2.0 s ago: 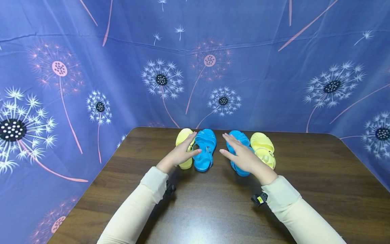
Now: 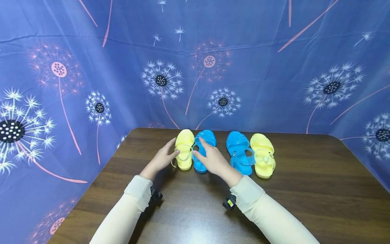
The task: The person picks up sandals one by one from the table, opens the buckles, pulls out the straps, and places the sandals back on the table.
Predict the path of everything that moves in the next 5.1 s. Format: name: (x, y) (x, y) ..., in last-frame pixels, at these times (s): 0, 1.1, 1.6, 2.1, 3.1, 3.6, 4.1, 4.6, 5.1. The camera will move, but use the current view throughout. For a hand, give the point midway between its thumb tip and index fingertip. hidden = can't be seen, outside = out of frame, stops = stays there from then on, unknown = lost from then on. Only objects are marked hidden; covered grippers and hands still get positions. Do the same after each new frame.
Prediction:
left hand: (180, 145) (178, 146) (178, 149) (179, 151) (177, 152) (174, 154) (172, 156) stops
right hand: (199, 144) (188, 144) (189, 147) (191, 150) (187, 153) (182, 150) (183, 151) (183, 156) (186, 160)

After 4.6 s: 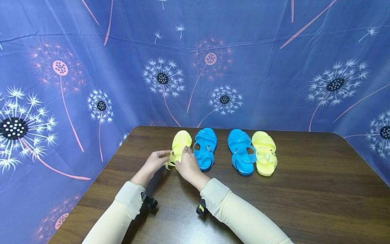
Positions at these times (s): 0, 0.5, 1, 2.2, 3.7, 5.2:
yellow sandal: (180, 151) (181, 152) (181, 152) (182, 155) (180, 163) (179, 169)
left hand: (173, 156) (174, 156) (175, 156) (175, 160) (173, 170) (170, 175)
right hand: (185, 154) (188, 158) (187, 162) (185, 168) (184, 179) (180, 170)

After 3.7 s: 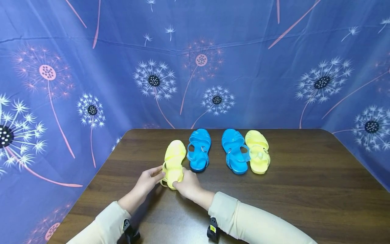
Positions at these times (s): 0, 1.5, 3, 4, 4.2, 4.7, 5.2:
left hand: (167, 172) (164, 177) (161, 183) (163, 180) (163, 182) stops
right hand: (179, 180) (174, 172) (163, 176) stops

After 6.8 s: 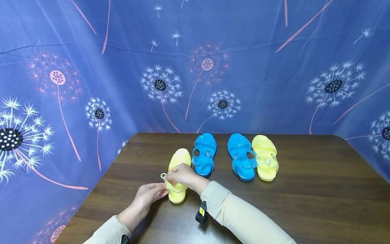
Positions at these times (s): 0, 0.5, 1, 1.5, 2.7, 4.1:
left hand: (168, 188) (167, 184) (166, 184) (169, 189) (162, 175) (171, 178)

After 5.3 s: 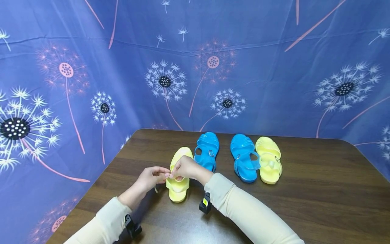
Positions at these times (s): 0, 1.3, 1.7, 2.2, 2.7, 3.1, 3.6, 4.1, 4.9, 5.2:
right hand: (174, 179) (182, 176) (183, 175) (173, 169) (174, 175) (175, 176) (178, 177) (178, 176) (183, 177) (183, 175)

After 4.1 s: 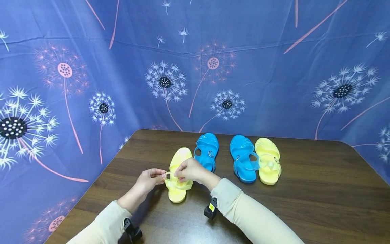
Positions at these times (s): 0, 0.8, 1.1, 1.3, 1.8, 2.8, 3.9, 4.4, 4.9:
left hand: (168, 176) (167, 177) (167, 177) (167, 177) (168, 180) (172, 185) (173, 185) (172, 183) (173, 181)
right hand: (178, 177) (183, 178) (183, 176) (185, 166) (186, 168) (183, 187) (183, 186) (184, 183) (183, 182)

